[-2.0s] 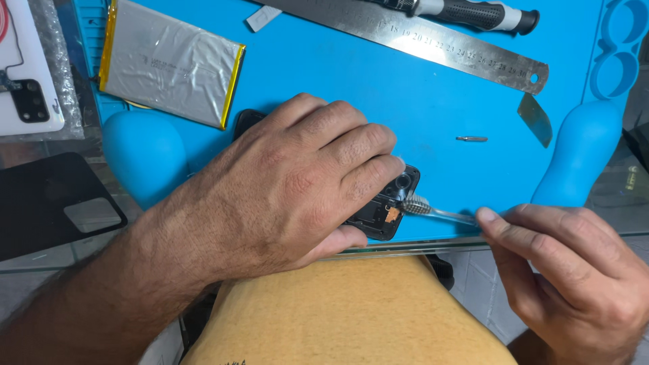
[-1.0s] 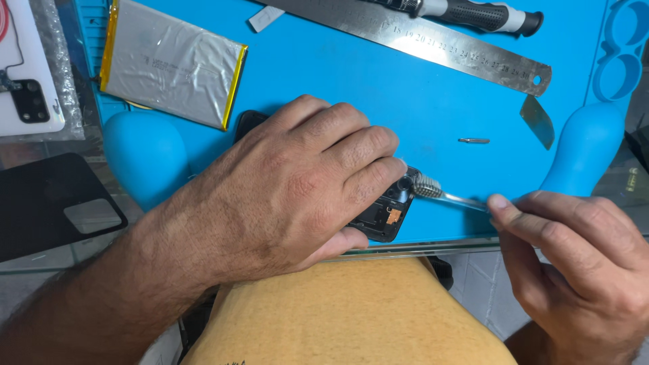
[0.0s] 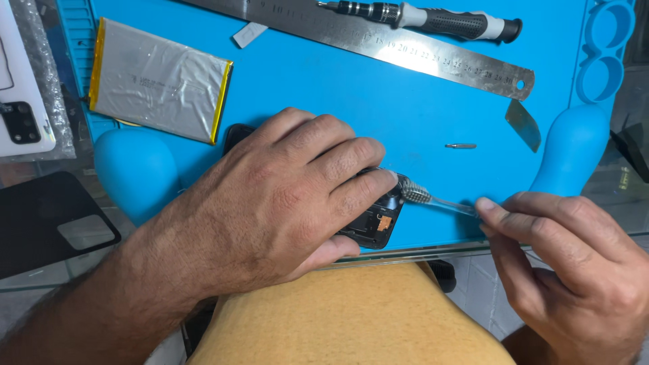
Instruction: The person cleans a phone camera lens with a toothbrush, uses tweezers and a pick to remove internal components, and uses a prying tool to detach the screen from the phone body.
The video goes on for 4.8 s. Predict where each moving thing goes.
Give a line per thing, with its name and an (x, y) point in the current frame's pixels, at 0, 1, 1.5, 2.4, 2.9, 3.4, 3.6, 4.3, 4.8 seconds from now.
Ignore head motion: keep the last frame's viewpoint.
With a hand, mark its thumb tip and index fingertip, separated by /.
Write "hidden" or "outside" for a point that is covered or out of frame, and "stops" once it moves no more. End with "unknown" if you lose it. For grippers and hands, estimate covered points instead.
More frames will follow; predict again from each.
clear blue toothbrush: (467, 210) (474, 206) (465, 221) (545, 147) (520, 119) stops
black phone frame with camera lenses: (377, 213) (381, 212) (380, 212) (384, 212) (385, 212) (392, 210) stops
small metal screwdriver bit: (460, 146) (460, 146) (460, 146) (460, 146) (466, 147) (469, 189) (424, 212) (406, 208) (405, 210)
left hand: (353, 264)/(393, 178) (355, 262)/(395, 177) (357, 263)/(395, 176) (363, 263)/(391, 178) (366, 260)/(384, 174) (369, 254)/(380, 174) (378, 249)/(378, 181) stops
right hand: (484, 231)/(489, 214) (486, 233)/(492, 219) (490, 230)/(496, 216) (569, 164)/(566, 143) (480, 154)/(490, 144) (473, 183)/(475, 190) (434, 215)/(442, 220) (426, 216)/(419, 217) (424, 220)/(417, 216)

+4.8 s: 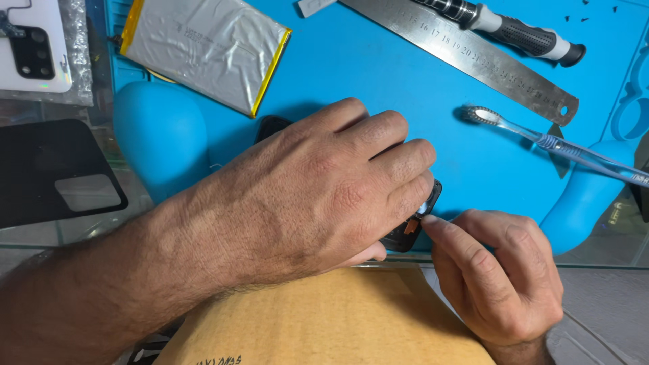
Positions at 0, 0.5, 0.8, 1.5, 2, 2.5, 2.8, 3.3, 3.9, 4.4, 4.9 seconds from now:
black phone frame with camera lenses: (414, 219) (414, 219) (414, 219) (410, 210) (406, 208) (403, 212) (403, 212) (405, 211) (399, 206) stops
small metal screwdriver bit: (420, 217) (418, 216) (425, 218) (442, 222) (405, 208) (404, 206) (408, 209) (410, 215) (402, 209) stops
left hand: (388, 252)/(407, 182) (390, 251)/(409, 182) (388, 252)/(406, 184) (382, 262)/(428, 172) (379, 263)/(416, 170) (379, 259)/(406, 173) (380, 259)/(408, 171) (377, 265)/(409, 170) (371, 264)/(357, 186) (370, 261)/(370, 191) (368, 258)/(369, 191)
right hand: (440, 230)/(433, 225) (437, 227)/(431, 225) (435, 227)/(429, 224) (450, 219)/(463, 225) (423, 206)/(423, 222) (422, 206)/(418, 221) (427, 207)/(427, 225) (422, 219)/(428, 227) (418, 214)/(420, 224) stops

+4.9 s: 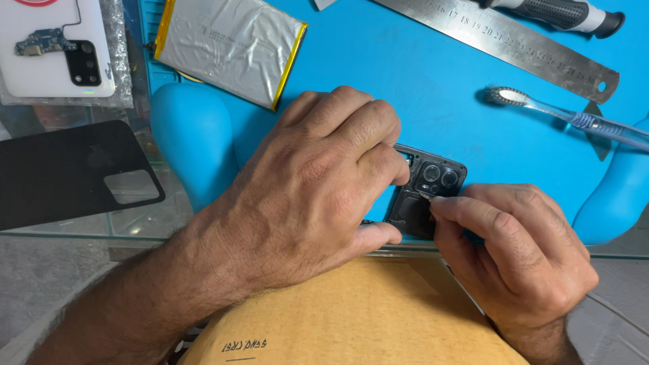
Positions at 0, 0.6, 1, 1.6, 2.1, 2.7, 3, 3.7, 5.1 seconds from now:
small metal screwdriver bit: (427, 197) (426, 197) (427, 201) (427, 199) (426, 199) (421, 197) (422, 197) (422, 198) (506, 186)
left hand: (396, 247)/(395, 180) (393, 246)/(390, 181) (394, 246)/(392, 181) (393, 249)/(387, 183) (392, 250)/(383, 184) (393, 251)/(377, 187) (395, 250)/(375, 188) (394, 250)/(375, 188) (388, 250)/(434, 154)
right hand: (447, 198)/(444, 211) (450, 195)/(444, 213) (452, 197)/(449, 214) (450, 196)/(447, 213) (449, 194)/(447, 214) (442, 194)/(440, 210) (444, 195)/(441, 213) (446, 193)/(441, 212) (527, 184)/(534, 197)

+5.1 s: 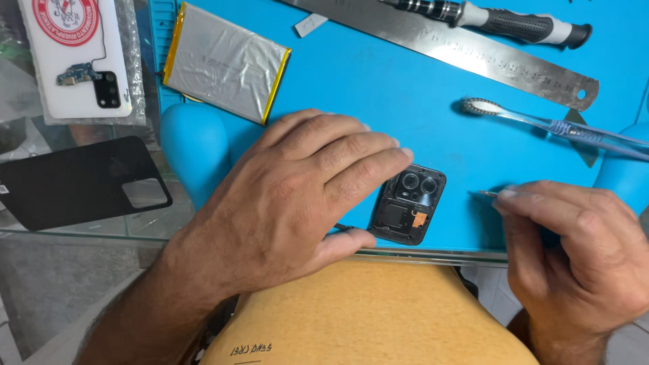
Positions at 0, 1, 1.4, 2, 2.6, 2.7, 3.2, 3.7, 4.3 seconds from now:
black phone frame with camera lenses: (408, 204) (416, 199) (392, 190) (393, 154) (388, 171) (390, 169) (397, 148) (390, 142) (372, 134)
black curved tweezers: hidden hidden outside (514, 221) (556, 243) (555, 244) (498, 207) (478, 192) (469, 199)
left hand: (371, 254)/(403, 161) (385, 253)/(398, 163) (377, 246)/(373, 150) (394, 214)/(356, 127) (366, 243)/(357, 139) (366, 233)/(359, 143) (386, 216)/(360, 126) (383, 206)/(357, 124) (355, 168)/(356, 124)
right hand: (506, 190)/(512, 203) outside outside (482, 208)/(511, 213) (520, 242)/(543, 222) (526, 249)/(545, 231) (452, 179)/(468, 192) (431, 172)/(459, 175) (419, 161)/(448, 176)

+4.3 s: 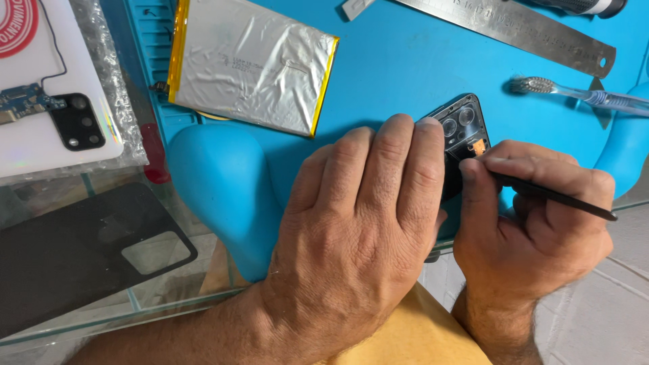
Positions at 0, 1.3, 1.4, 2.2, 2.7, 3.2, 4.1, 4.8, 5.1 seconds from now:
black curved tweezers: (542, 191) (550, 183) (549, 184) (538, 188) (531, 188) (566, 183) (620, 183) (631, 203) (633, 204)
left hand: (443, 183)/(432, 131) (443, 184)/(430, 131) (441, 180)/(430, 129) (431, 179)/(427, 135) (428, 181)/(427, 132) (445, 210)/(427, 136) (446, 220)/(453, 171) (449, 224)/(461, 172) (454, 223)/(457, 172)
right hand: (469, 155)/(513, 170) (478, 163)/(515, 165) (480, 159)/(516, 167) (455, 150)/(473, 162) (450, 147)/(462, 161) (475, 154)/(486, 164) (563, 172)/(574, 161) (552, 185)/(568, 172) (554, 185)/(567, 171)

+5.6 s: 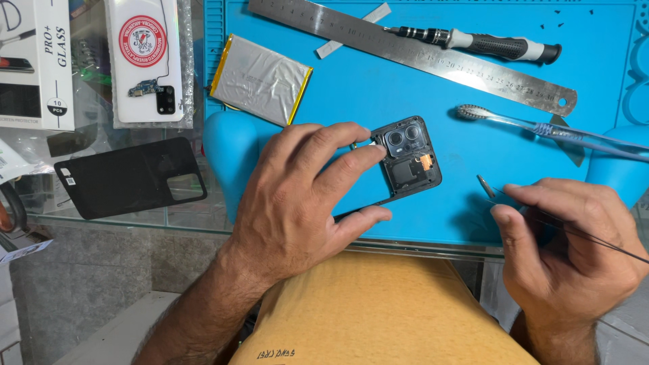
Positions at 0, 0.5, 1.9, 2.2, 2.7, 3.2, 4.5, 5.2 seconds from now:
black phone frame with camera lenses: (406, 157) (403, 160) (403, 160) (397, 163) (399, 162) (398, 167) (390, 170) (382, 115)
black curved tweezers: (575, 231) (583, 222) hidden (606, 207) (611, 210) (620, 213) (620, 215) (619, 220)
left hand: (392, 218)/(376, 158) (334, 195)/(313, 192) (344, 209)/(312, 199) (359, 176)/(368, 168) (376, 193)/(364, 149) (346, 238)/(325, 131) (363, 167)/(410, 148) (369, 148)/(369, 72)
right hand: (497, 203)/(516, 193) (546, 208)/(549, 213) unknown

